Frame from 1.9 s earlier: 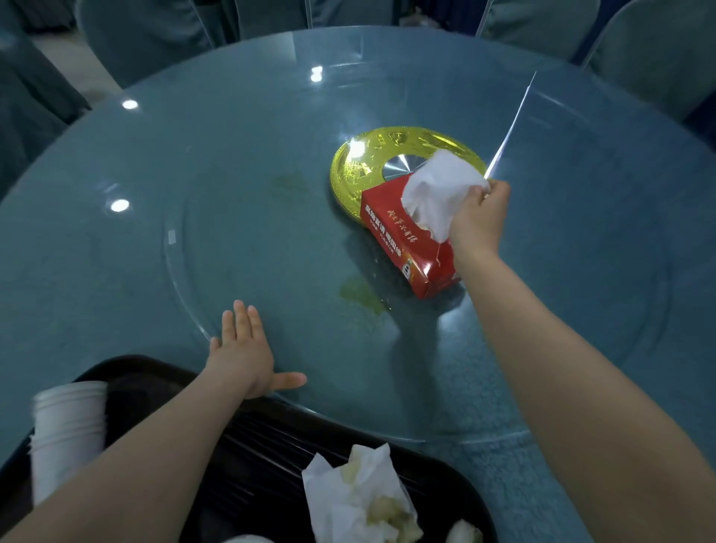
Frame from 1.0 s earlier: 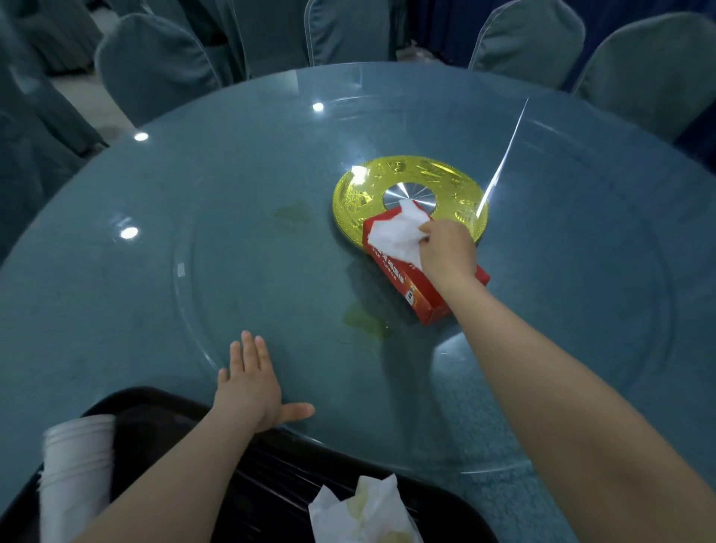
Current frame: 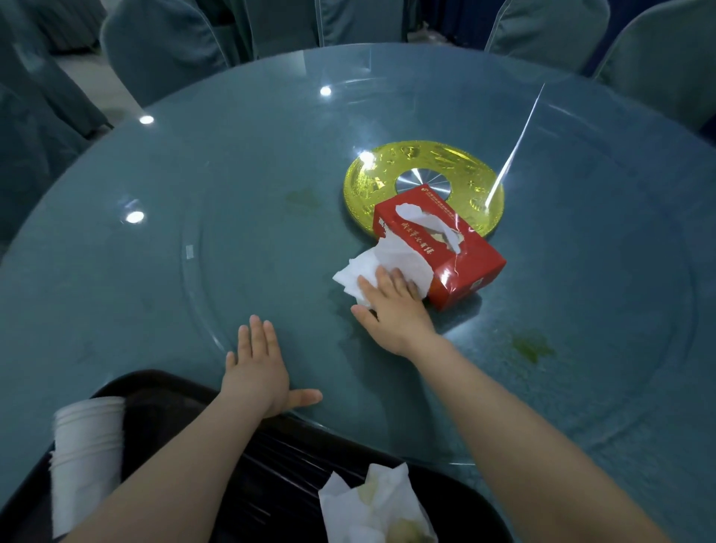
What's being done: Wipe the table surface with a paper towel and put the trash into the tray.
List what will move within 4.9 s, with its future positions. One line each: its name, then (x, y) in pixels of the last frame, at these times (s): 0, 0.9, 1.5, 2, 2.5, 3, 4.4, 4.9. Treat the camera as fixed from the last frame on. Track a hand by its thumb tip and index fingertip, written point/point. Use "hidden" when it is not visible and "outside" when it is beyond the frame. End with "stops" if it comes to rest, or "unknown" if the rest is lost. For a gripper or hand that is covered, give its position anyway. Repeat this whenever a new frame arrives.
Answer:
white paper towel: (380, 271) (371, 314) (423, 347) (555, 328) (472, 344) (450, 333) (447, 323) (505, 318)
left hand: (322, 393)/(261, 321) (319, 391)/(259, 320) (319, 391)/(260, 319) (318, 390)/(260, 320) (317, 388)/(258, 318) (316, 389)/(259, 319) (311, 336)/(306, 294) (292, 339)/(257, 269)
right hand: (357, 304)/(363, 273) (347, 332)/(335, 299) (414, 370)/(385, 334) (540, 339)/(546, 314) (502, 384)/(462, 341) (456, 375)/(439, 327) (438, 368)/(432, 321) (503, 364)/(490, 316)

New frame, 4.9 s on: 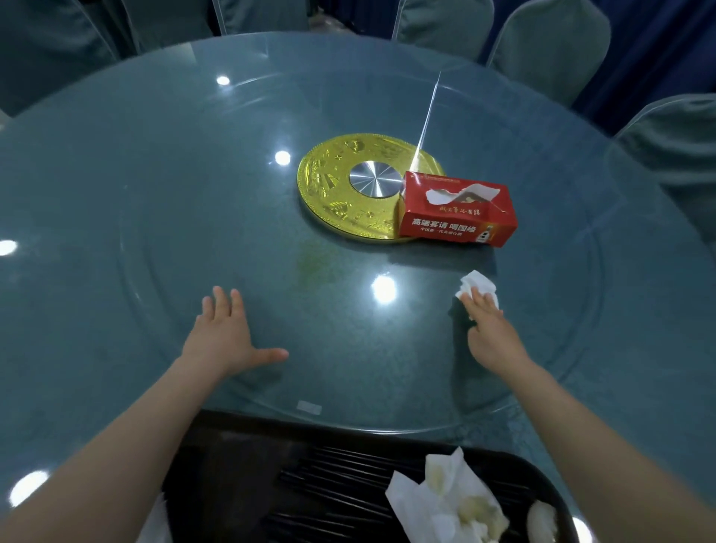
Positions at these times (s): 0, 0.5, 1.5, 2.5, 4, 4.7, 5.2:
white paper towel: (478, 290) (383, 250) (327, 299) (440, 249) (345, 442) outside outside
left hand: (288, 352)/(231, 288) (295, 378)/(262, 303) (316, 386)/(275, 312) (296, 378)/(264, 300) (235, 520)/(242, 441) outside outside
right hand: (484, 330)/(463, 290) (377, 283)/(374, 247) (352, 333)/(318, 304) (443, 283)/(429, 246) (385, 460)/(343, 425) outside outside

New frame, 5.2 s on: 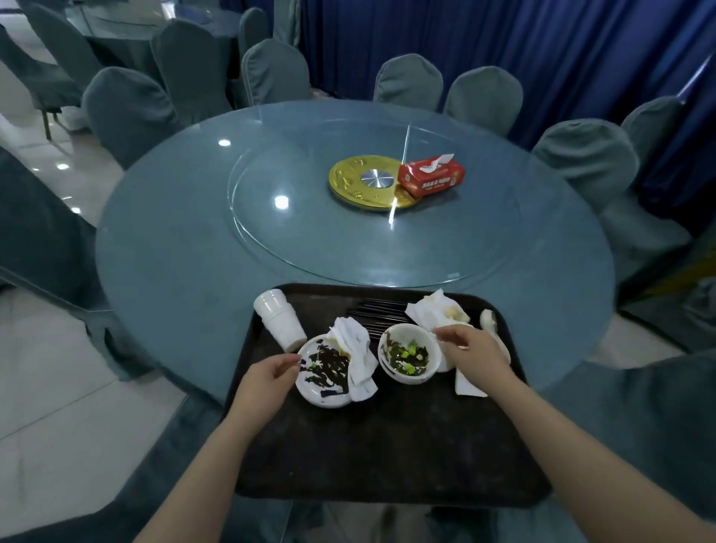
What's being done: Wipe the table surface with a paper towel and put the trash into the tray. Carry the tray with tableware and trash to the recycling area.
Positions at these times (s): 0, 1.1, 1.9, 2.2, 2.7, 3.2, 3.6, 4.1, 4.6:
white paper towel: (355, 356) (366, 357) (329, 361) (328, 362) (318, 350) (313, 350) (309, 359) (255, 330) (45, 422)
dark serving tray: (380, 389) (349, 380) (324, 381) (330, 384) (333, 414) (337, 422) (342, 427) (280, 405) (149, 464)
left hand: (296, 369)/(303, 359) (378, 512)/(381, 508) (342, 505)/(307, 487) (334, 512)/(301, 494) (314, 494)/(283, 481) (321, 489)/(286, 480) (303, 496)/(267, 491) (218, 524)/(173, 500) outside
right hand: (443, 344)/(434, 333) (527, 427)/(520, 399) (498, 441)/(491, 434) (487, 405)/(479, 401) (436, 321)/(425, 314) (380, 308)/(366, 301) (373, 306)/(352, 306) (344, 279)/(321, 279) (230, 279)/(187, 275)

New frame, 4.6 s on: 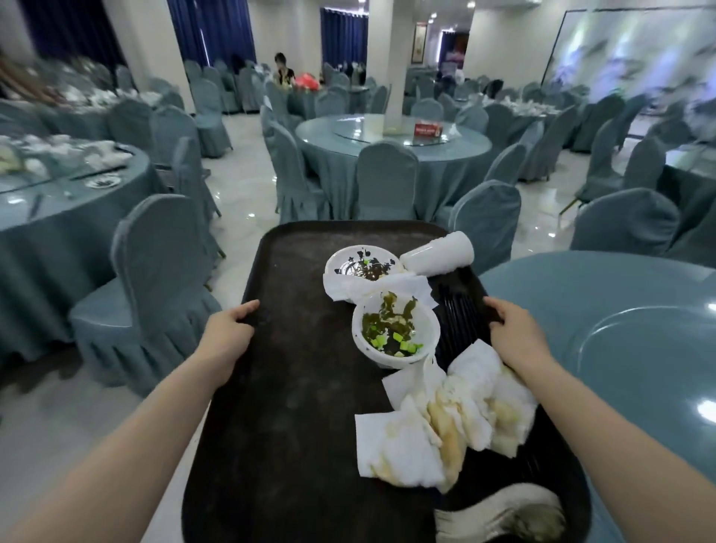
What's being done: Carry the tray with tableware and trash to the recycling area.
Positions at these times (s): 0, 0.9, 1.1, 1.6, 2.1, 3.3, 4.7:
white paper towel: (380, 289) outside outside outside outside outside outside
dark serving tray: (373, 364) outside outside outside outside outside outside
left hand: (246, 334)/(256, 298) outside outside outside unknown
right hand: (498, 324)/(484, 299) (140, 273)/(116, 265) (57, 268)/(30, 264) outside outside outside outside

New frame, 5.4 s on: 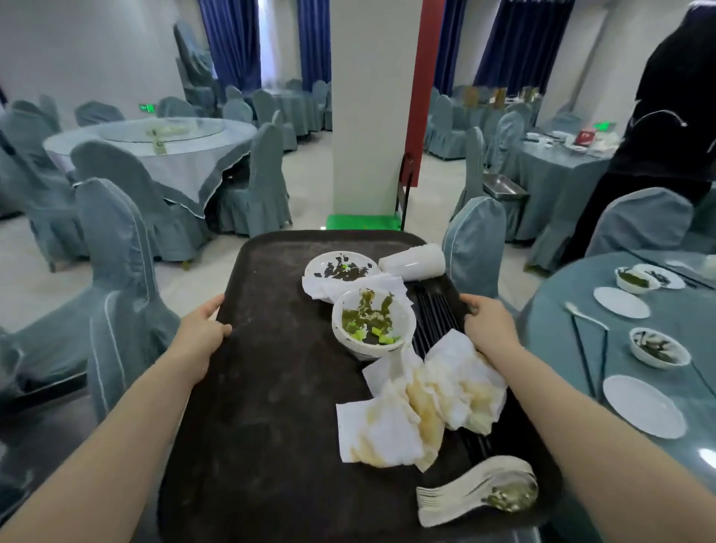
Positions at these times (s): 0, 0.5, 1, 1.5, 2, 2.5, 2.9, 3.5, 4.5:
white paper towel: (356, 288) (335, 206) (340, 163) (356, 150) (352, 153) (348, 164) (352, 182) (357, 214) (354, 222)
dark serving tray: (352, 369) (328, 253) (337, 192) (353, 171) (353, 168) (356, 173) (358, 187) (363, 218) (358, 225)
left hand: (226, 330)/(223, 293) (254, 230)/(253, 211) (285, 179)/(280, 166) (315, 158)/(313, 151) (321, 162)/(320, 160) (330, 174)/(327, 171) (341, 192)/(338, 192) (349, 225)/(347, 222) (355, 238)/(354, 238)
right hand: (472, 317)/(458, 293) (408, 221)/(401, 209) (389, 174)/(384, 167) (392, 160)/(392, 159) (381, 157)/(381, 157) (372, 165)/(370, 165) (370, 179)/(368, 179) (373, 210)/(371, 210) (370, 214)/(367, 214)

